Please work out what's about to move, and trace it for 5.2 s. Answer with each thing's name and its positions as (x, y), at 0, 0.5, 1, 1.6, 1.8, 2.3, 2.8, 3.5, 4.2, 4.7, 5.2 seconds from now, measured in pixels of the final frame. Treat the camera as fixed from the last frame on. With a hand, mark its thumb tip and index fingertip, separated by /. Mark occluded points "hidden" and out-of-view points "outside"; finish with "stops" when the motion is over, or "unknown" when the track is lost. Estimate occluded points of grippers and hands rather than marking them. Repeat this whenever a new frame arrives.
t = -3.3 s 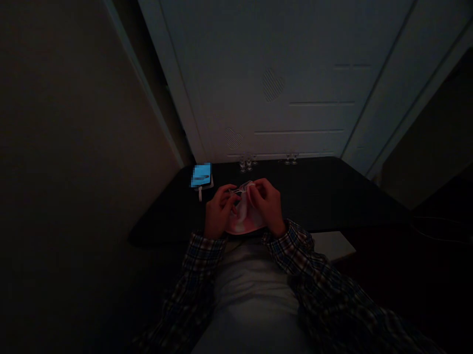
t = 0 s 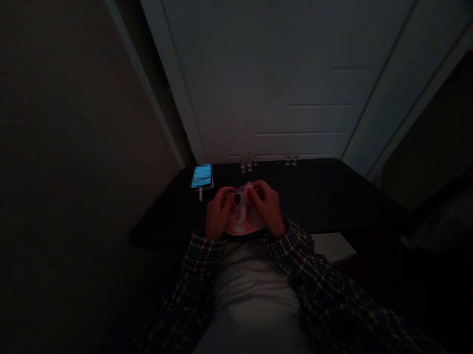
small clear stemmed glass: (241, 189) (241, 189) (241, 189) (241, 189) (241, 189) (242, 189) (242, 190) (240, 189) (240, 190) (240, 189) (238, 199)

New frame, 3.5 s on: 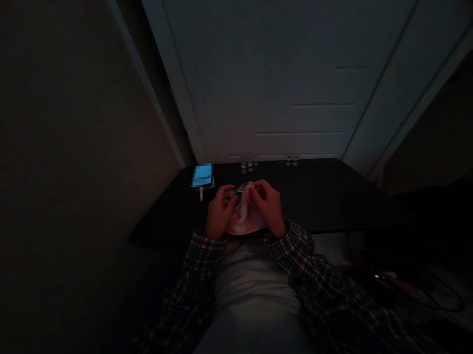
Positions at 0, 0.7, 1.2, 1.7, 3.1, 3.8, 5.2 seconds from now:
small clear stemmed glass: (241, 189) (241, 189) (241, 189) (239, 198) (243, 192) stops

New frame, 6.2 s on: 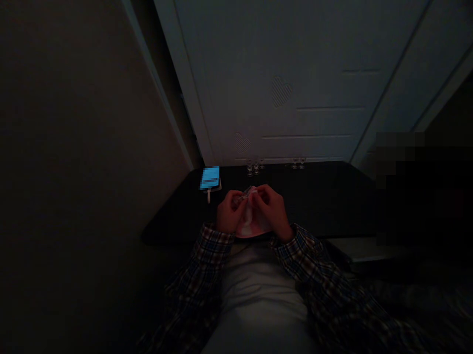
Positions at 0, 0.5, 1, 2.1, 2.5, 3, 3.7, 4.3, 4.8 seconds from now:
right hand: (256, 194)/(253, 194) (258, 193)/(256, 194) (261, 190)/(259, 191) (262, 188)/(260, 190) (263, 188)/(261, 189) (263, 188)/(261, 189) (262, 189)/(261, 188) (258, 193)/(256, 190) (253, 198)/(249, 195)

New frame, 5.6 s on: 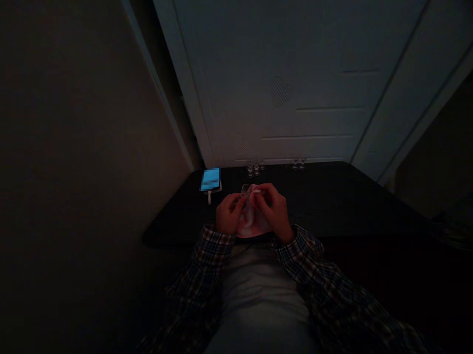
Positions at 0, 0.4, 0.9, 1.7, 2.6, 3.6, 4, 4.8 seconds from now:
left hand: (245, 199)/(245, 198) (247, 200)/(247, 198) (246, 199)/(246, 200) (241, 197)/(243, 209) (246, 200)/(244, 212) (247, 202)/(244, 208) (247, 203)/(244, 204) (248, 203)/(244, 195)

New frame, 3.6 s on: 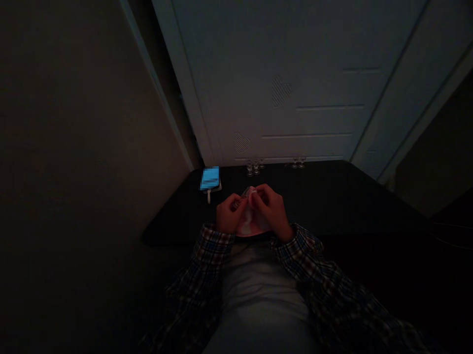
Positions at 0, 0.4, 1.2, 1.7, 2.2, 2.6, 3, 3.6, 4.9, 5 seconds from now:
left hand: (247, 201)/(243, 207) (247, 202)/(243, 204) (247, 202)/(244, 194) (247, 202)/(245, 193) (242, 198)/(245, 204) (247, 199)/(246, 199) (246, 200)/(244, 195) (246, 202)/(244, 193) (245, 199)/(245, 205) (245, 199)/(245, 207)

